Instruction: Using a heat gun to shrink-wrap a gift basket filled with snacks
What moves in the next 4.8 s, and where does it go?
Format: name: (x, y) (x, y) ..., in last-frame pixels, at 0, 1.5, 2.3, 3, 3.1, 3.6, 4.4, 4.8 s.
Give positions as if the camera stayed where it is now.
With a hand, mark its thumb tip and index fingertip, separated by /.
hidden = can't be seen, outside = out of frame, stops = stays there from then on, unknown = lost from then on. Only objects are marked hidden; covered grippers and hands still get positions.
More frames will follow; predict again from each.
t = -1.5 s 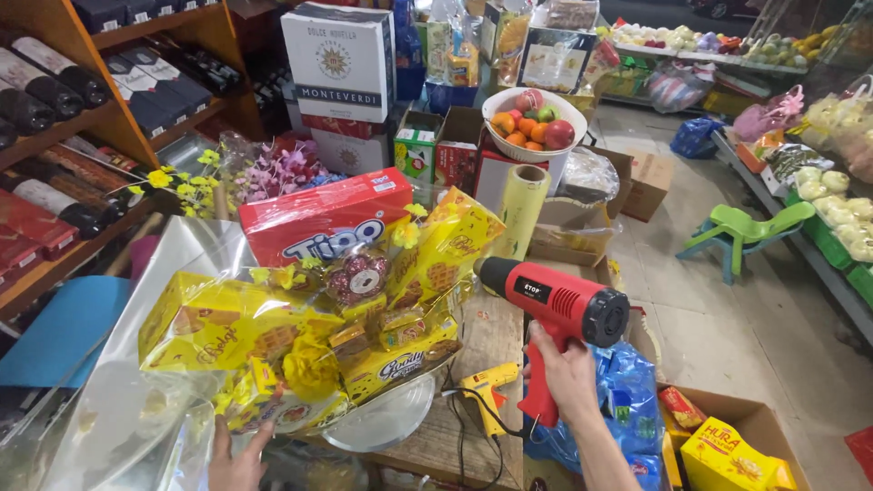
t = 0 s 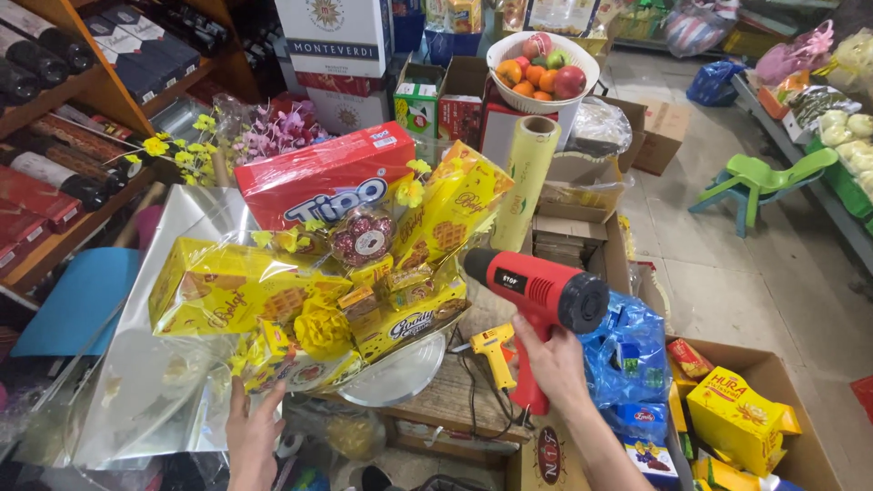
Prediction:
red heat gun: (535, 291) (509, 335) (516, 350) (518, 349) (529, 345) (530, 335) (534, 307) (559, 281)
right hand: (514, 322)/(522, 319) (494, 364)/(495, 373) (497, 373)/(499, 378) (501, 373)/(504, 374) (510, 364)/(512, 376) (513, 357)/(514, 367) (519, 329)/(517, 329) (539, 296)/(538, 306)

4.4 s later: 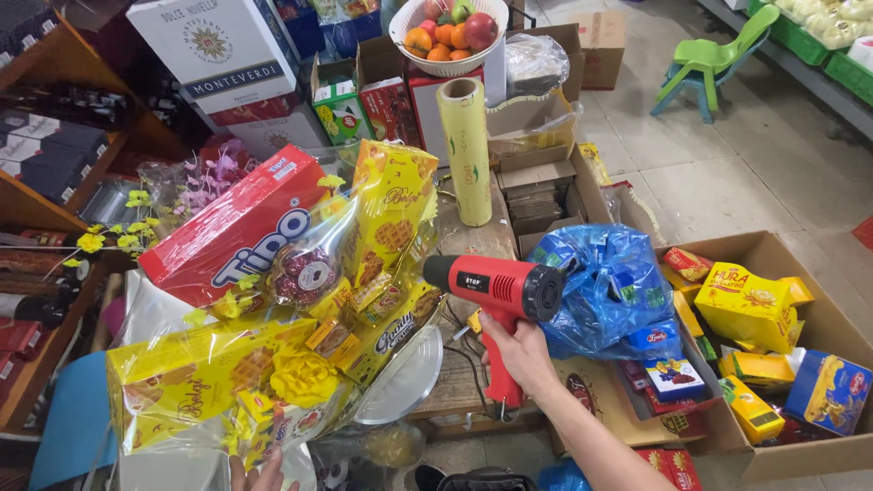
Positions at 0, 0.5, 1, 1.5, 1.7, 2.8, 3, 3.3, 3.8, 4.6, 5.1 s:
red heat gun: (492, 288) (509, 254) (517, 291) (536, 304) (542, 317) (583, 373) (594, 374) (600, 366) (620, 352) (591, 383) (575, 400)
plastic-wrapped snack gift basket: (284, 300) (283, 301) (284, 301) (287, 295) (289, 290) (341, 274) (347, 272) (358, 276) (349, 280) (372, 276) (388, 274)
left hand: (261, 453)/(241, 459) (277, 451)/(229, 461) (272, 453)/(226, 459) (254, 441)/(219, 436) (259, 429)/(235, 416) (443, 323)/(409, 270) (449, 328)/(414, 275) (458, 295)/(437, 243) (455, 288)/(446, 253) unknown
right hand: (483, 316)/(484, 315) (492, 277)/(497, 285) (505, 308)/(506, 319) (531, 316)/(520, 329) (541, 324)/(528, 340) (591, 390)/(567, 406) (603, 395)/(578, 411) (612, 390)/(583, 397) (627, 376)/(595, 390) unknown

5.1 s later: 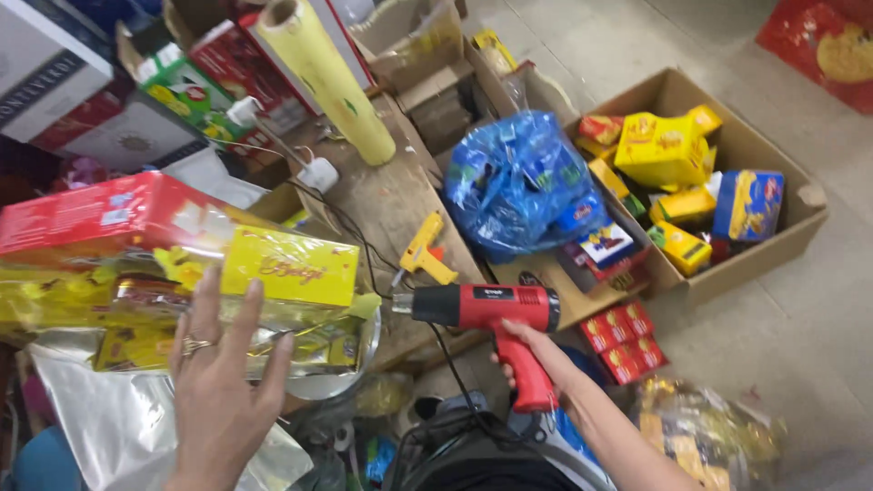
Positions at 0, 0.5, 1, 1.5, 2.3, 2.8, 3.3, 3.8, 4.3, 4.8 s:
red heat gun: (491, 310) (477, 323) (491, 320) (491, 326) (486, 321) (496, 331) (482, 305) (480, 315) stops
plastic-wrapped snack gift basket: (184, 277) (230, 282) (235, 284) (228, 289) (220, 303) (217, 303) (209, 305) (221, 304) stops
left hand: (287, 342)/(257, 285) (279, 361)/(250, 308) (273, 387)/(240, 337) (272, 406)/(234, 351) (258, 434)/(214, 381) (259, 442)/(213, 389) (259, 448)/(211, 392) (266, 443)/(216, 388) (271, 440)/(217, 382) (272, 438)/(221, 380)
right hand: (504, 321)/(493, 335) (484, 329)/(476, 343) (503, 331)/(498, 362) (506, 340)/(497, 362) (502, 341)/(497, 369) (521, 353)/(520, 407) (501, 329)/(492, 365) (488, 331)/(482, 346) (483, 326)/(476, 340) (486, 325)/(484, 340)

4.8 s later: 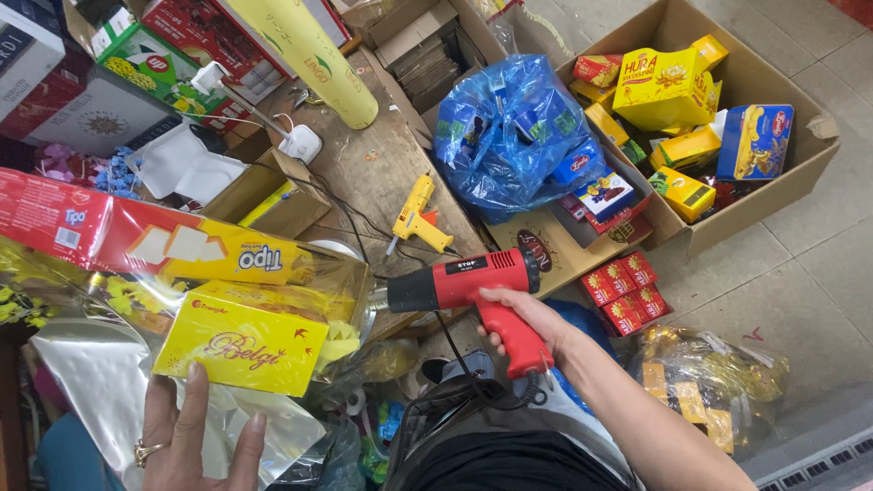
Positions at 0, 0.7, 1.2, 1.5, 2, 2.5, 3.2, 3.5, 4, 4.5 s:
red heat gun: (472, 281) (465, 265) (461, 252) (458, 262) (457, 277) (454, 277) (434, 267) (429, 251) (408, 222) (430, 230)
plastic-wrapped snack gift basket: (188, 286) (185, 284) (183, 291) (179, 297) stops
left hand: (260, 420)/(195, 368) (258, 425)/(190, 373) (254, 435)/(186, 386) (252, 442)/(182, 395) (256, 448)/(182, 402) (255, 451)/(180, 406) (262, 447)/(184, 401) (269, 444)/(189, 398) stops
right hand: (477, 289)/(477, 304) (472, 278)/(470, 294) (467, 268)/(464, 286) (471, 278)/(468, 299) (476, 294)/(477, 327) (474, 299)/(464, 323) (460, 283)/(461, 327) (452, 269)/(442, 299) (426, 247)/(419, 272) (439, 245)/(444, 261)

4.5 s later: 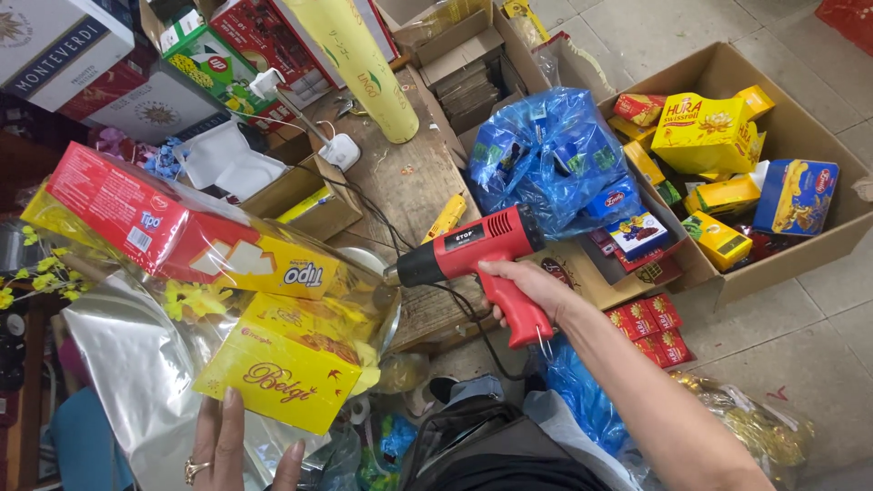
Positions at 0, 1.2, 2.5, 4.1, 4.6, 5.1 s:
red heat gun: (472, 251) (454, 249) (533, 211) hidden (337, 161) (290, 166)
plastic-wrapped snack gift basket: (229, 293) (232, 298) (198, 288) (212, 289) (203, 303) (187, 319)
left hand: (300, 446)/(231, 396) (285, 463)/(217, 420) (330, 398)/(270, 343) (258, 442)/(217, 436) (217, 443)/(157, 460) (218, 430)/(159, 455)
right hand: (480, 267)/(481, 283) (473, 265)/(473, 290) (561, 261)/(548, 246) unknown

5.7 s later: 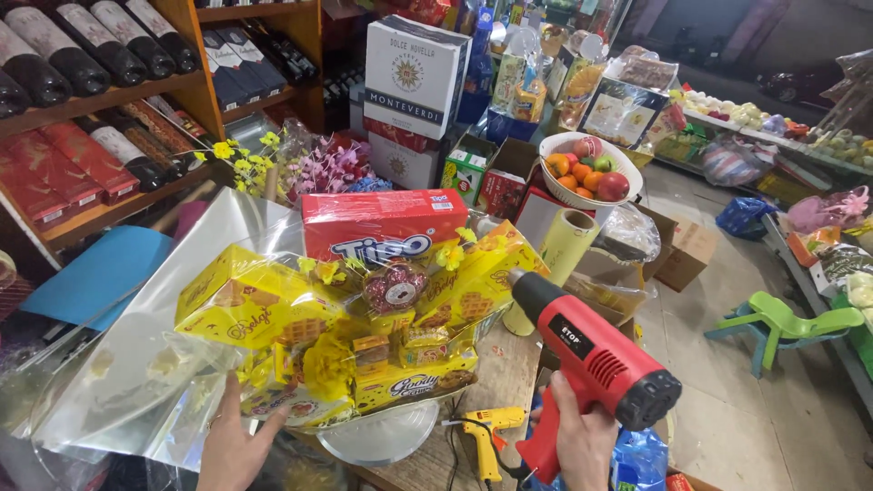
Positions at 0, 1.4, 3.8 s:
red heat gun: (587, 348) (460, 275) (390, 294)
plastic-wrapped snack gift basket: (366, 314) (322, 339) (255, 370)
left hand: (288, 400)/(230, 370) (247, 392)/(190, 346) outside/(177, 490)
right hand: (557, 377)/(559, 382) (439, 316)/(449, 311) (393, 353)/(413, 381)

